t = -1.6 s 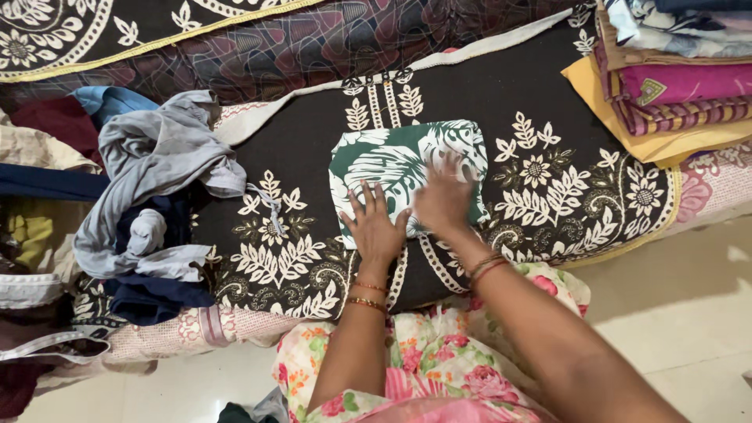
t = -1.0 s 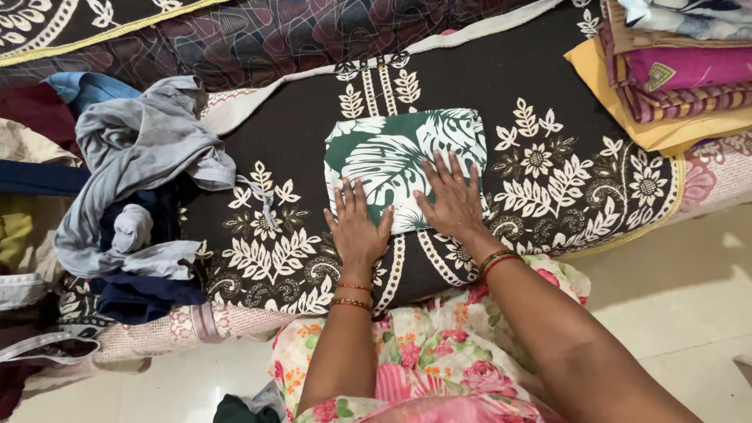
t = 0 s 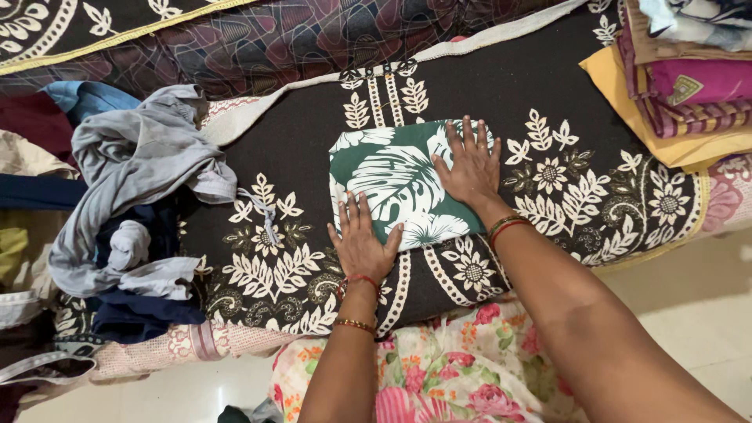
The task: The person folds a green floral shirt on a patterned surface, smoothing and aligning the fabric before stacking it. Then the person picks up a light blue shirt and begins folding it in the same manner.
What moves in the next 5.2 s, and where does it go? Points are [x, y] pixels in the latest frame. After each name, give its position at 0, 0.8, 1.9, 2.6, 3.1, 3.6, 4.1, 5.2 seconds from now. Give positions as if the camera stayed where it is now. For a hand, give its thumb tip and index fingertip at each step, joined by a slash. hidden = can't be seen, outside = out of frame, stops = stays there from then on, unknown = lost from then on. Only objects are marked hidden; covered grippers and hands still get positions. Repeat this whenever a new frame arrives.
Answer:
left hand: [403, 225]/[358, 193] [413, 222]/[403, 193] [414, 224]/[384, 192] [419, 205]/[388, 179] [392, 145]/[369, 121] [358, 186]/[333, 159] [417, 217]/[399, 190] [403, 228]/[365, 195]
right hand: [433, 157]/[450, 122] [412, 213]/[411, 183] [426, 154]/[444, 118] [422, 205]/[440, 166] [427, 205]/[438, 168] [428, 204]/[439, 167] [428, 203]/[439, 166] [380, 161]/[392, 128]

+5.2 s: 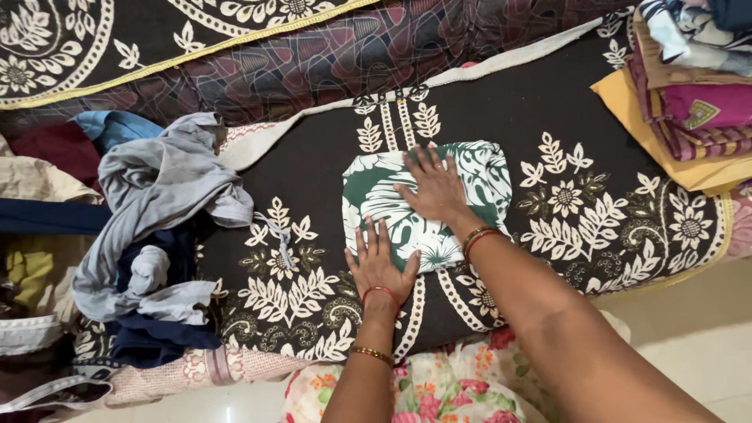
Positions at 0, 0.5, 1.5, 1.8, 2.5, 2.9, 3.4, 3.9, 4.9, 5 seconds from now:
green floral shirt: [425, 206] [426, 209] [426, 209] [426, 208] [428, 213] [389, 158] [450, 213] [450, 213] [444, 224] [443, 222]
left hand: [418, 251]/[380, 219] [419, 253]/[380, 218] [413, 247]/[379, 216] [416, 251]/[380, 219] [385, 254]/[356, 227] [132, 343]/[105, 344] [337, 228]/[331, 214] [303, 206]/[302, 195] [408, 222]/[399, 207] [414, 221]/[405, 207]
right hand: [394, 185]/[406, 152] [436, 199]/[453, 164] [405, 241]/[403, 208] [421, 247]/[424, 208] [413, 246]/[392, 216] [423, 159]/[423, 132] [425, 241]/[454, 206] [370, 387]/[347, 359] [460, 304]/[440, 257] [455, 290]/[450, 271]

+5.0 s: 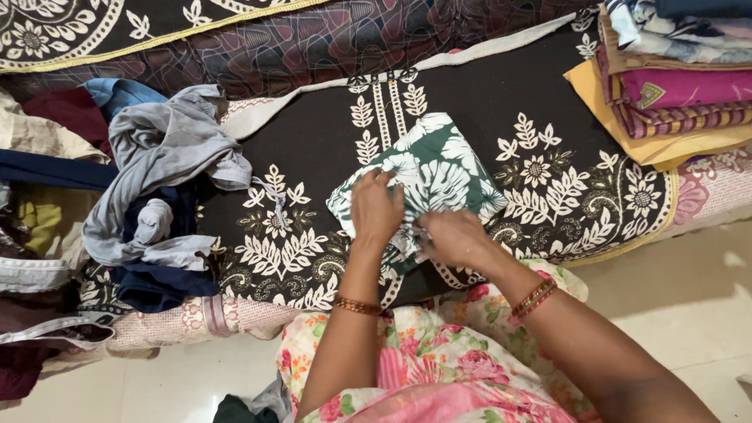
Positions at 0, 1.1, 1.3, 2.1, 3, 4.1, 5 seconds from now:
left hand: [398, 187]/[391, 175] [436, 217]/[407, 188] [436, 217]/[407, 187] [417, 191]/[388, 169] [416, 198]/[376, 179] [416, 200]/[376, 180] [414, 223]/[428, 192]
right hand: [434, 251]/[430, 236] [402, 157]/[410, 127] [406, 170]/[418, 135] [424, 196]/[431, 163] [422, 195]/[431, 161] [420, 185]/[435, 151] [476, 214]/[448, 188]

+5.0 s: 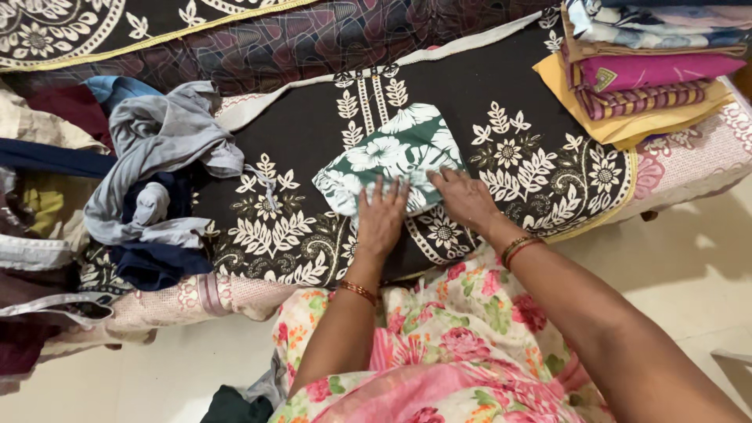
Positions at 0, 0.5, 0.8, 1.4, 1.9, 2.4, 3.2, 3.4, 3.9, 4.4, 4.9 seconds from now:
green floral shirt: [394, 162] [389, 180] [389, 179] [392, 147] [371, 164] [369, 168] [375, 165] [396, 165] [457, 122] [452, 161] [451, 157]
left hand: [396, 202]/[409, 173] [360, 238]/[373, 203] [360, 217]/[366, 210] [361, 119]/[360, 131] [326, 176]/[325, 197] [330, 208]/[326, 207] [337, 177]/[336, 175] [355, 139]/[356, 137] [426, 157]/[429, 159] [427, 172]/[388, 180] [447, 176]/[409, 151]
right hand: [454, 193]/[427, 170] [445, 228]/[423, 211] [446, 224]/[416, 208] [451, 181]/[435, 162] [375, 229]/[358, 172] [365, 224]/[358, 190] [398, 192]/[387, 179] [424, 151]/[406, 130] [501, 177]/[474, 153] [497, 167]/[533, 160] [478, 171]/[500, 142]

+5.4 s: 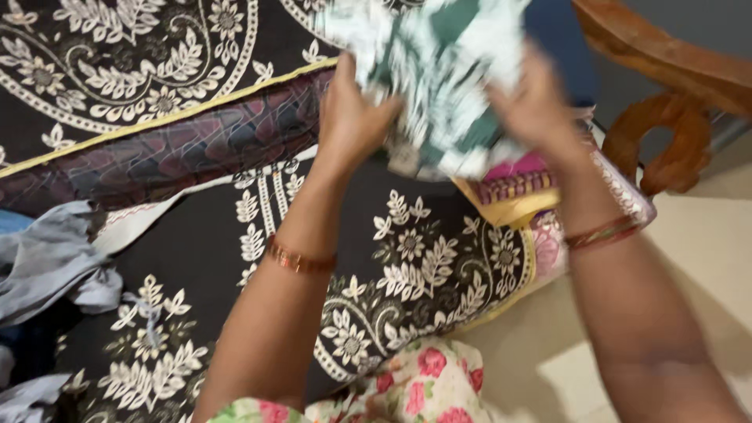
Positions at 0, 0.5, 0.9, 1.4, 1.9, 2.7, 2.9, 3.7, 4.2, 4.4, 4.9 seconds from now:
green floral shirt: [437, 80] [516, 54] [513, 56] [496, 73] stops
light blue garment: hidden hidden hidden hidden hidden outside outside [253, 300] [261, 308] [278, 229] [281, 273]
left hand: [398, 99]/[352, 57] [474, 101]/[483, 46] [498, 95]/[493, 47] [494, 102]/[489, 53] [341, 204]/[320, 166] [134, 302]/[98, 279] [118, 295]/[119, 287] [241, 339]/[199, 292] [218, 313]/[196, 264] [231, 279]/[225, 234] [263, 248]/[265, 245]
right hand: [487, 84]/[499, 50] [542, 47]/[552, 12] [549, 50]/[550, 35] [524, 82]/[526, 56] [356, 190]/[352, 164] [246, 316]/[244, 284] [244, 319]/[242, 286] [395, 194]/[409, 187] [417, 162]/[400, 153] [460, 154]/[465, 128] [377, 225]/[357, 218]

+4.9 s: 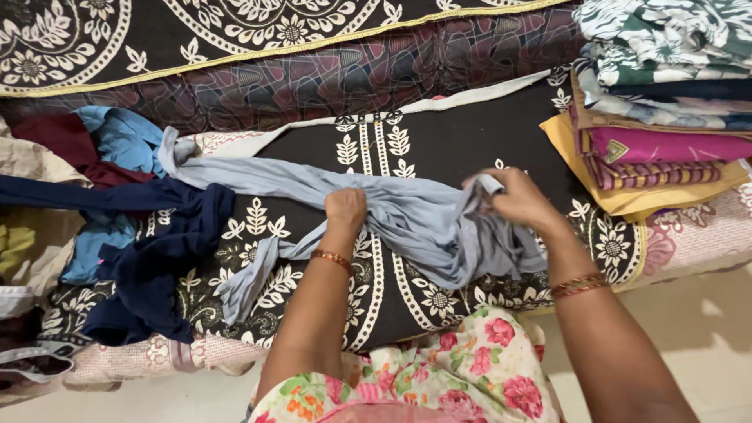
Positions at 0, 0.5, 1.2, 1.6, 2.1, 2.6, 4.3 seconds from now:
light blue garment: [405, 215] [437, 69] [377, 163] [374, 176] [355, 202] [319, 124] [334, 68]
left hand: [359, 192]/[359, 190] [297, 88]/[288, 48] [399, 217]/[389, 178] [369, 222]/[365, 219] [286, 265]/[261, 257] [68, 149]/[72, 106] outside
right hand: [490, 188]/[471, 177] [472, 178]/[468, 149] [425, 275]/[440, 248] [432, 309]/[410, 304] [414, 275]/[428, 254] [511, 114]/[499, 103] [571, 18]/[564, 25]

